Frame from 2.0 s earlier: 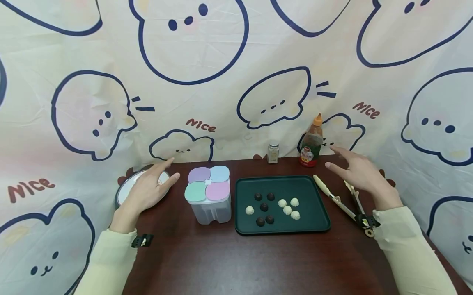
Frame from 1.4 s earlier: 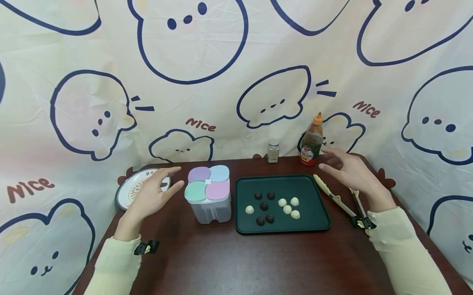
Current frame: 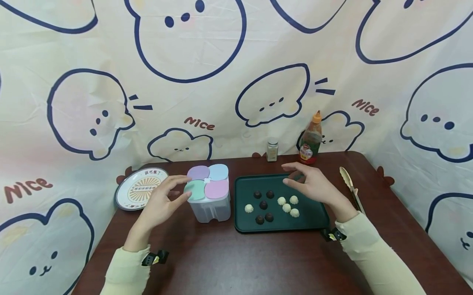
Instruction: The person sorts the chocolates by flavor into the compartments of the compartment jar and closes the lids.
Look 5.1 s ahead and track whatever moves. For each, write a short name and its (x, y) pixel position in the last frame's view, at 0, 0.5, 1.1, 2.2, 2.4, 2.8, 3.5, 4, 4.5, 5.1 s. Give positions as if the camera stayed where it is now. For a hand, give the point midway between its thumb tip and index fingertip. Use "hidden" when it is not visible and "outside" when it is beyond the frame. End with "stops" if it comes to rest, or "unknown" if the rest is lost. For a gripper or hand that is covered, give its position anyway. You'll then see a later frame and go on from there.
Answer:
left hand: (186, 186) (190, 189) (193, 192) stops
right hand: (278, 174) (268, 177) (255, 182) (232, 187) (230, 188) (224, 190) (219, 190) stops

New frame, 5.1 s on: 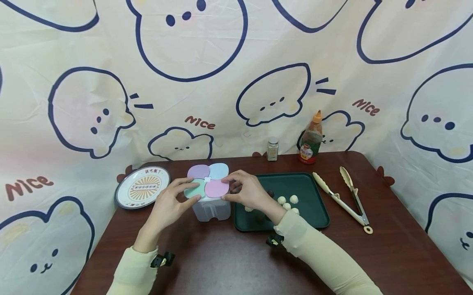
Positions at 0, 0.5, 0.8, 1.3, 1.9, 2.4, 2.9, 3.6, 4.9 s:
pink jar lid: (217, 188) (216, 188) (216, 188) (217, 188) (216, 187) (216, 186) (217, 186) (209, 175) (209, 175)
right hand: (218, 191) (218, 190) (217, 190) (218, 190) (219, 188) (219, 188) (222, 187) (245, 175) (297, 167)

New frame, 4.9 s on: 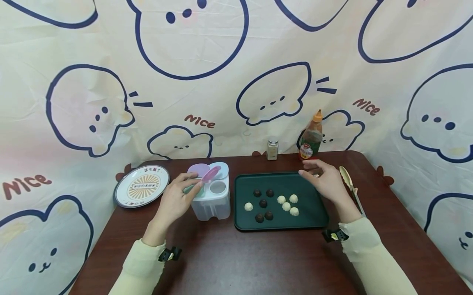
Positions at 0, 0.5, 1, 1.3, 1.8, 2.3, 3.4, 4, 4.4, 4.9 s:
cream kitchen tongs: (353, 192) (353, 192) (353, 192) (353, 192) (353, 192) (345, 198) (345, 197) (345, 194) (348, 193) (344, 187)
right hand: (297, 166) (315, 168) (332, 175) (338, 181) (344, 188) (347, 193) (348, 198) (347, 194) (351, 193) (345, 186)

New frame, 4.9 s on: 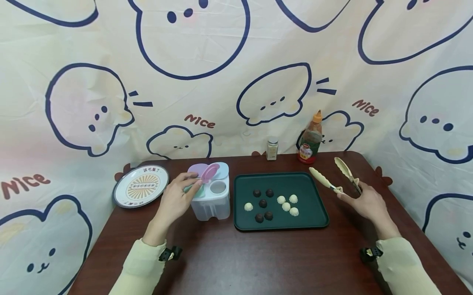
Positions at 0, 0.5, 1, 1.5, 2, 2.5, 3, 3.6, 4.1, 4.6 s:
cream kitchen tongs: (346, 187) (337, 183) (324, 183) (313, 185) (300, 191) (293, 194) (287, 195) stops
right hand: (344, 187) (334, 185) (320, 185) (310, 189) (297, 192) (288, 195) (283, 197) stops

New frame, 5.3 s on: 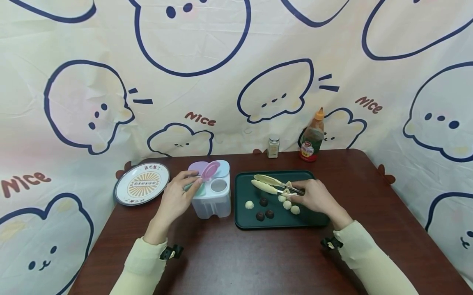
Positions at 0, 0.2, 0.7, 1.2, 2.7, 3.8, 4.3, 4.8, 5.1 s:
cream kitchen tongs: (287, 189) (286, 188) (281, 185) (271, 182) (261, 186) (291, 186) (299, 190) stops
dark chocolate: (258, 181) (256, 178) (247, 173) (236, 172) hidden hidden hidden hidden hidden
right hand: (284, 191) (283, 189) (278, 186) (268, 185) (257, 188) (288, 187) (296, 191) stops

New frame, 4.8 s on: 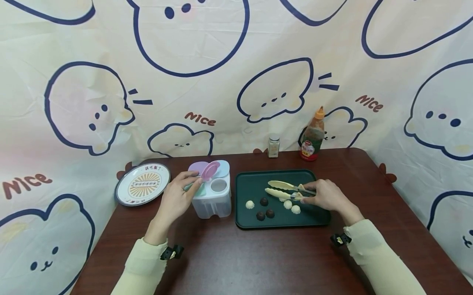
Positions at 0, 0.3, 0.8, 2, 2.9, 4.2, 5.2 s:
cream kitchen tongs: (299, 192) (299, 192) (299, 192) (292, 184) (275, 180) (260, 183) (289, 188)
dark chocolate: hidden (272, 188) (272, 188) (258, 175) (238, 172) hidden hidden
right hand: (297, 194) (296, 194) (296, 194) (289, 186) (271, 184) (257, 185) (284, 190)

